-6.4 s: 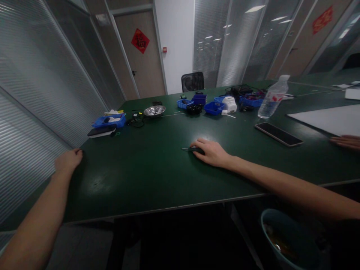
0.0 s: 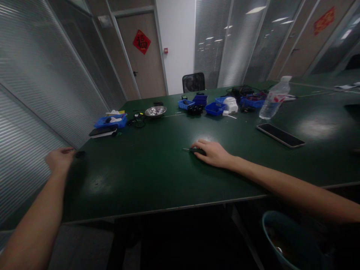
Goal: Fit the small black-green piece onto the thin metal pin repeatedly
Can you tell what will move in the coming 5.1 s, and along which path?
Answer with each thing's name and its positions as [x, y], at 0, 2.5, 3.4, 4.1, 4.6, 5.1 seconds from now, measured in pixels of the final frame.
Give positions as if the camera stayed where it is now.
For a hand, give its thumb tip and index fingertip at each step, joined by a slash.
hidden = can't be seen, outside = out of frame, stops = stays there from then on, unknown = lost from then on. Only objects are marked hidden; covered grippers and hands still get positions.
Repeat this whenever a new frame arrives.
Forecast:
small black-green piece: [80, 154] hidden [138, 149] [177, 160] stops
dark-handled tool with thin metal pin: [196, 151] [195, 151] [194, 151] [190, 156] stops
right hand: [196, 154]/[192, 149] [201, 150]/[197, 152] [193, 155]/[191, 148] [190, 161]/[189, 155] [190, 162]/[187, 156] [189, 162]/[187, 158]

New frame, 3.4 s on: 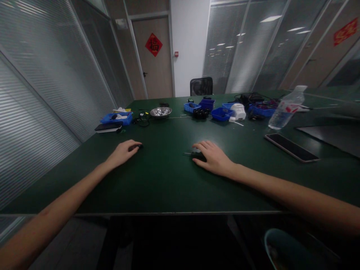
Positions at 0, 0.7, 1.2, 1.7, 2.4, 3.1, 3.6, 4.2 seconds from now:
small black-green piece: [139, 147] [177, 162] [176, 163] [175, 164] [176, 164] [177, 166] stops
dark-handled tool with thin metal pin: [196, 155] [191, 160] [191, 161] [191, 161] [191, 162] [190, 164] [190, 165] [191, 159]
left hand: [138, 148]/[142, 145] [176, 166]/[177, 163] [175, 166]/[175, 164] [174, 168]/[174, 164] [174, 168]/[175, 165] [176, 168]/[177, 165] [179, 170]/[178, 167] [178, 171]/[175, 167]
right hand: [195, 159]/[194, 151] [191, 165]/[190, 159] [191, 166]/[188, 160] [190, 166]/[188, 161] [191, 168]/[188, 162] [191, 170]/[186, 163] [190, 170]/[186, 164] [191, 164]/[188, 158]

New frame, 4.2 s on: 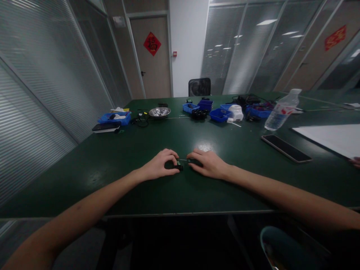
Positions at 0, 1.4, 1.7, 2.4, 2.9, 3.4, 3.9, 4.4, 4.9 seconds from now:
small black-green piece: [179, 166] [178, 167] [178, 167] [178, 167] [178, 167] [177, 166] [177, 169] [175, 165] [86, 146]
dark-handled tool with thin metal pin: [191, 160] [193, 160] [194, 160] [193, 160] [196, 155] stops
right hand: [190, 165]/[187, 160] [191, 163]/[189, 158] [191, 163]/[189, 157] [191, 164]/[189, 158] [193, 158]/[192, 154] stops

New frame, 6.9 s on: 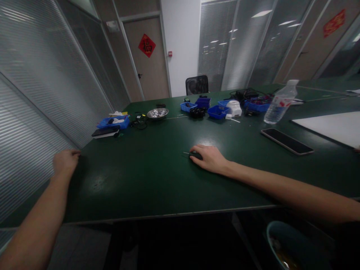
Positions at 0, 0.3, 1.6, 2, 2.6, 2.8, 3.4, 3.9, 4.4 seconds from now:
small black-green piece: hidden hidden [79, 156] [79, 156] [80, 155] [79, 156] [103, 148] [183, 161] [182, 162]

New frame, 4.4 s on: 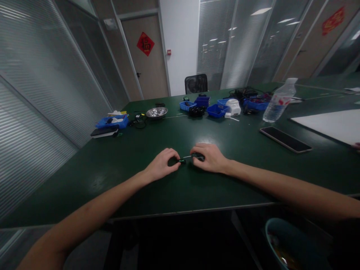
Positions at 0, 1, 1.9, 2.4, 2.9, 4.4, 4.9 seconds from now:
small black-green piece: [181, 161] [179, 162] [179, 163] [178, 161] [178, 162] [86, 150] [86, 150]
dark-handled tool with thin metal pin: [195, 156] [192, 158] [189, 161] [190, 156] stops
left hand: [180, 165]/[180, 162] [178, 165]/[178, 162] [178, 166]/[178, 163] [177, 167]/[176, 164] [180, 167]/[183, 162] [90, 149]/[85, 155] [88, 149]/[85, 152]
right hand: [194, 158]/[192, 157] [192, 161]/[189, 158] [189, 166]/[183, 161] [190, 159]/[186, 155] stops

